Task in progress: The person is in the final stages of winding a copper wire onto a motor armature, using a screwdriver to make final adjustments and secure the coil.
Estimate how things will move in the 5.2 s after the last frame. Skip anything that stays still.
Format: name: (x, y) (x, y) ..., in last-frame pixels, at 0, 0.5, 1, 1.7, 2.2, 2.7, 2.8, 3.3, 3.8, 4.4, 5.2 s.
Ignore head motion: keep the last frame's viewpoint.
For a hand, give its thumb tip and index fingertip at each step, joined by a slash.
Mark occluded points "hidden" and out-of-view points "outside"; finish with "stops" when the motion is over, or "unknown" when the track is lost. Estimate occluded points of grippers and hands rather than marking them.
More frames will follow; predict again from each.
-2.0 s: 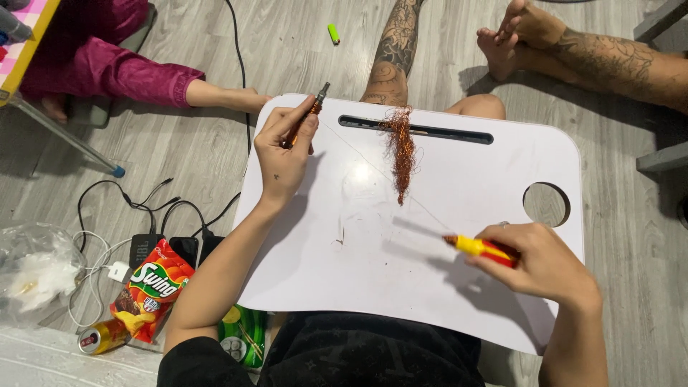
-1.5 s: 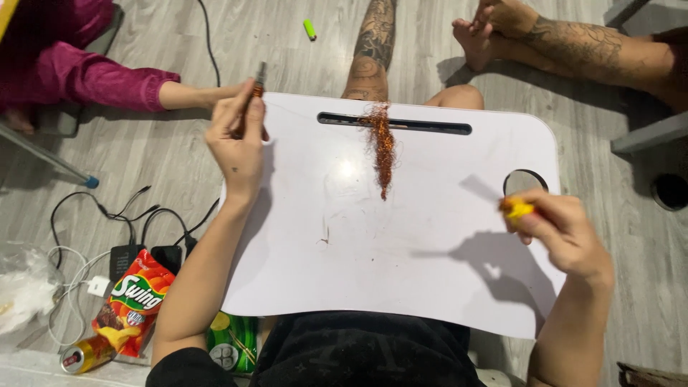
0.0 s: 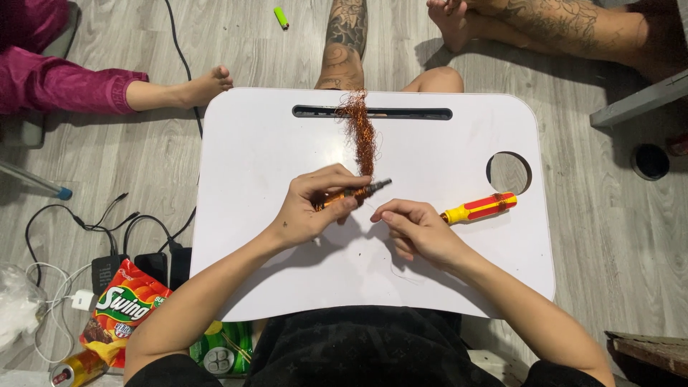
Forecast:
copper-wound motor armature: (348, 196) (364, 250) (359, 201) (358, 222) (359, 214) (356, 209) (354, 204) (363, 247) (349, 203) (357, 241) (353, 248)
left hand: (357, 202)/(368, 179) (374, 265)/(387, 214) (367, 203)/(378, 179) (378, 232)/(384, 213) (373, 227)/(384, 206) (369, 219)/(377, 201) (369, 213)/(377, 193) (371, 266)/(385, 206) (362, 215)/(372, 209) (361, 257)/(369, 234) (360, 265)/(376, 228)
right hand: (384, 215)/(371, 220) (395, 217)/(383, 221) (393, 221)/(378, 217) (390, 221)/(383, 217) (397, 220)/(391, 225) (387, 231)/(382, 233) (387, 229)/(383, 230) (389, 222)/(386, 224) (378, 230)/(374, 232) (368, 236)/(373, 235) (386, 234)/(382, 226)

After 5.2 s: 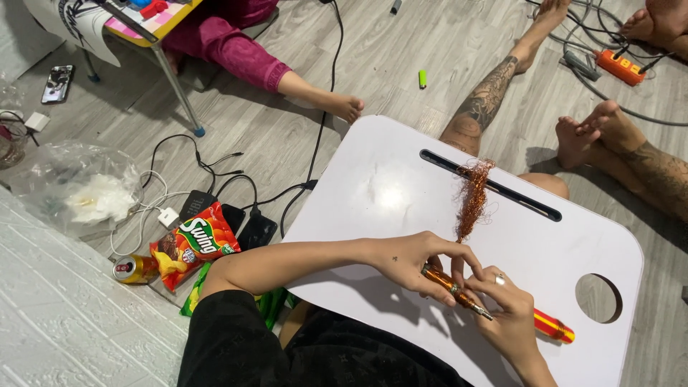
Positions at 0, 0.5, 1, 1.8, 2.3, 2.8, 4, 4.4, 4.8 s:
copper-wound motor armature: (450, 286) (459, 283) (456, 304) (453, 272) (463, 258) (467, 287) (461, 266) (451, 315) (456, 283)
red and yellow screwdriver: (540, 321) (540, 321) (540, 321) (526, 308) (538, 320) (549, 317) stops
left hand: (452, 304)/(481, 279) (457, 299)/(473, 284) (451, 319)/(485, 290) (457, 284)/(466, 287) (465, 272)/(473, 272) (463, 304)/(478, 300) (461, 275)/(468, 280) (449, 335)/(472, 310) (458, 299)/(476, 289)
right hand: (465, 293)/(465, 283) (468, 296)/(467, 308) (472, 294)/(469, 289) (457, 306)/(468, 315) (460, 302)/(463, 298) (474, 294)/(473, 280) (453, 304)/(469, 296) (468, 296)/(471, 286) (468, 297)/(476, 297)

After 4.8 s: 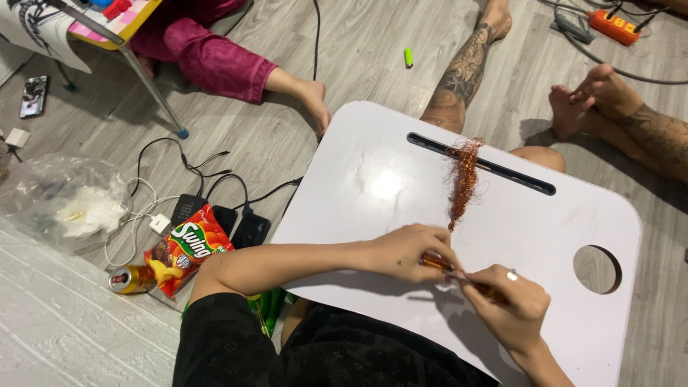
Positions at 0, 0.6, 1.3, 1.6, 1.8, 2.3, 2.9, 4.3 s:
copper-wound motor armature: (447, 267) (453, 255) (456, 242) (458, 247) (454, 252) (454, 243) (448, 236) (451, 233)
left hand: (449, 282)/(467, 271) (467, 274)/(475, 258) (460, 247)/(471, 245) (466, 253)/(477, 251) (465, 274)/(473, 258) (465, 253)/(482, 232) (462, 244)/(475, 226) (465, 245)/(476, 223)
right hand: (460, 280)/(467, 280) (472, 262)/(464, 255) (464, 273)/(463, 270) (466, 285)/(464, 286) (462, 279)/(483, 288) (462, 261)/(465, 256) (455, 261)/(458, 249) (472, 252)/(470, 248)

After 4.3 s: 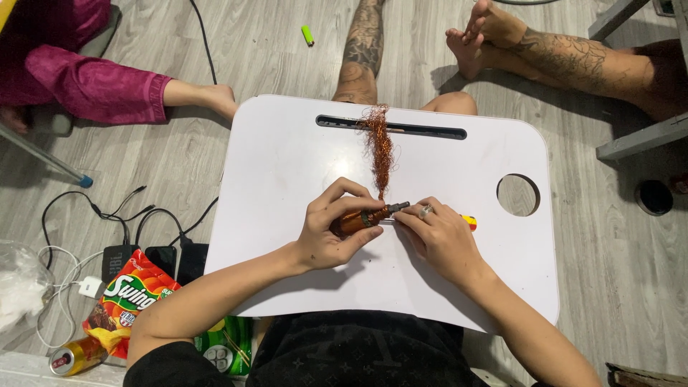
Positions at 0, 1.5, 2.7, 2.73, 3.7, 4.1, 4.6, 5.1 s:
copper-wound motor armature: (362, 218) (377, 262) (364, 234) (362, 232) (355, 199) (374, 248) (370, 249) (358, 214)
red and yellow screwdriver: (467, 221) (467, 221) (424, 240) (424, 240) (407, 235) (419, 253) (415, 246) (414, 243)
left hand: (379, 226)/(382, 202) (386, 288)/(391, 257) (374, 248)/(378, 235) (372, 247)/(376, 234) (360, 210)/(366, 206) (381, 265)/(388, 241) (370, 260)/(390, 232) (369, 226)/(380, 223)
right hand: (401, 223)/(398, 219) (396, 232)/(393, 230) (395, 231)/(395, 230) (395, 230)/(394, 229) (398, 236)/(384, 230) (397, 234)/(394, 229) (397, 236)/(398, 239) (388, 247)/(383, 240)

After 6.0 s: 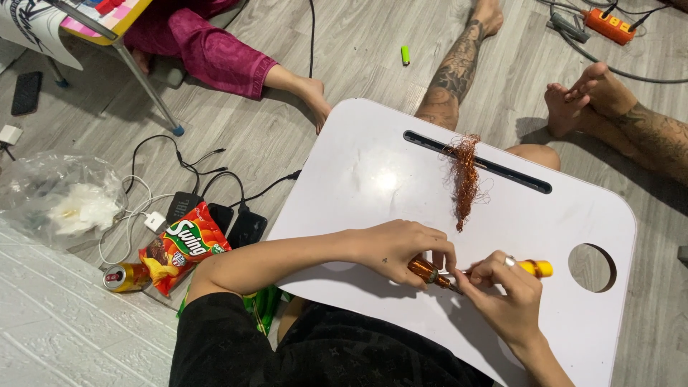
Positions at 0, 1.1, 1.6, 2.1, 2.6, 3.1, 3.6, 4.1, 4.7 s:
copper-wound motor armature: (429, 273) (427, 272) (438, 280) (434, 266) (445, 282) (435, 272) (445, 261) (441, 296) (437, 277)
red and yellow screwdriver: (514, 269) (481, 248) (462, 247) (463, 267) (473, 268) (461, 255) (457, 269) (467, 281) (484, 280)
left hand: (426, 288)/(450, 271) (431, 288)/(449, 282) (440, 301)/(464, 274) (440, 283)/(449, 274) (448, 304)/(466, 278) (440, 288)/(455, 273) (450, 275)/(455, 277) (444, 315)/(470, 299) (440, 296)/(458, 272)
right hand: (456, 272)/(475, 282) (445, 289)/(458, 285) (456, 284)/(453, 281) (448, 292)/(455, 290) (462, 273)/(465, 277) (456, 278)/(470, 287) (455, 282)/(448, 280) (454, 288)/(474, 294) (459, 274)/(466, 279)

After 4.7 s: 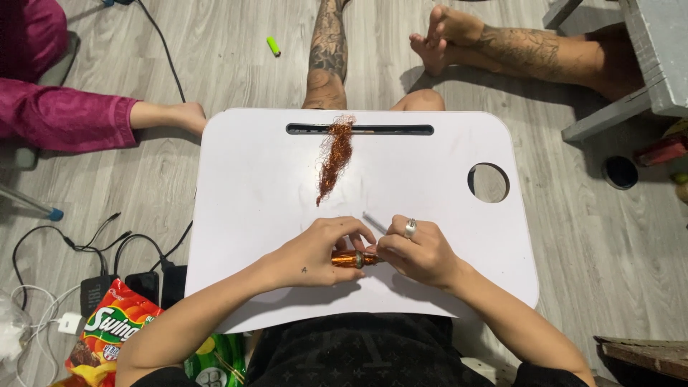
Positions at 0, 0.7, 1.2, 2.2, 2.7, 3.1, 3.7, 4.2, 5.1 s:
copper-wound motor armature: (353, 259) (353, 263) (355, 254) (355, 274) (346, 241) (362, 268) (360, 265) (345, 233) (358, 255)
red and yellow screwdriver: (393, 243) (414, 259) (409, 253) (399, 240) (446, 257) (441, 238) (429, 218) (431, 228) (432, 206)
left hand: (361, 275)/(369, 246) (366, 279)/(371, 253) (369, 271)/(373, 241) (355, 288)/(368, 255) (354, 254)/(362, 246) (368, 290)/(373, 240) (360, 278)/(377, 256) (354, 244)/(360, 244) (365, 267)/(369, 253)
right hand: (371, 247)/(378, 250) (376, 243)/(367, 242) (367, 253)/(374, 250) (372, 254)/(376, 253) (375, 263)/(369, 259) (379, 259)/(375, 259) (374, 261)/(385, 264) (381, 254)/(373, 254) (371, 259)/(399, 263)

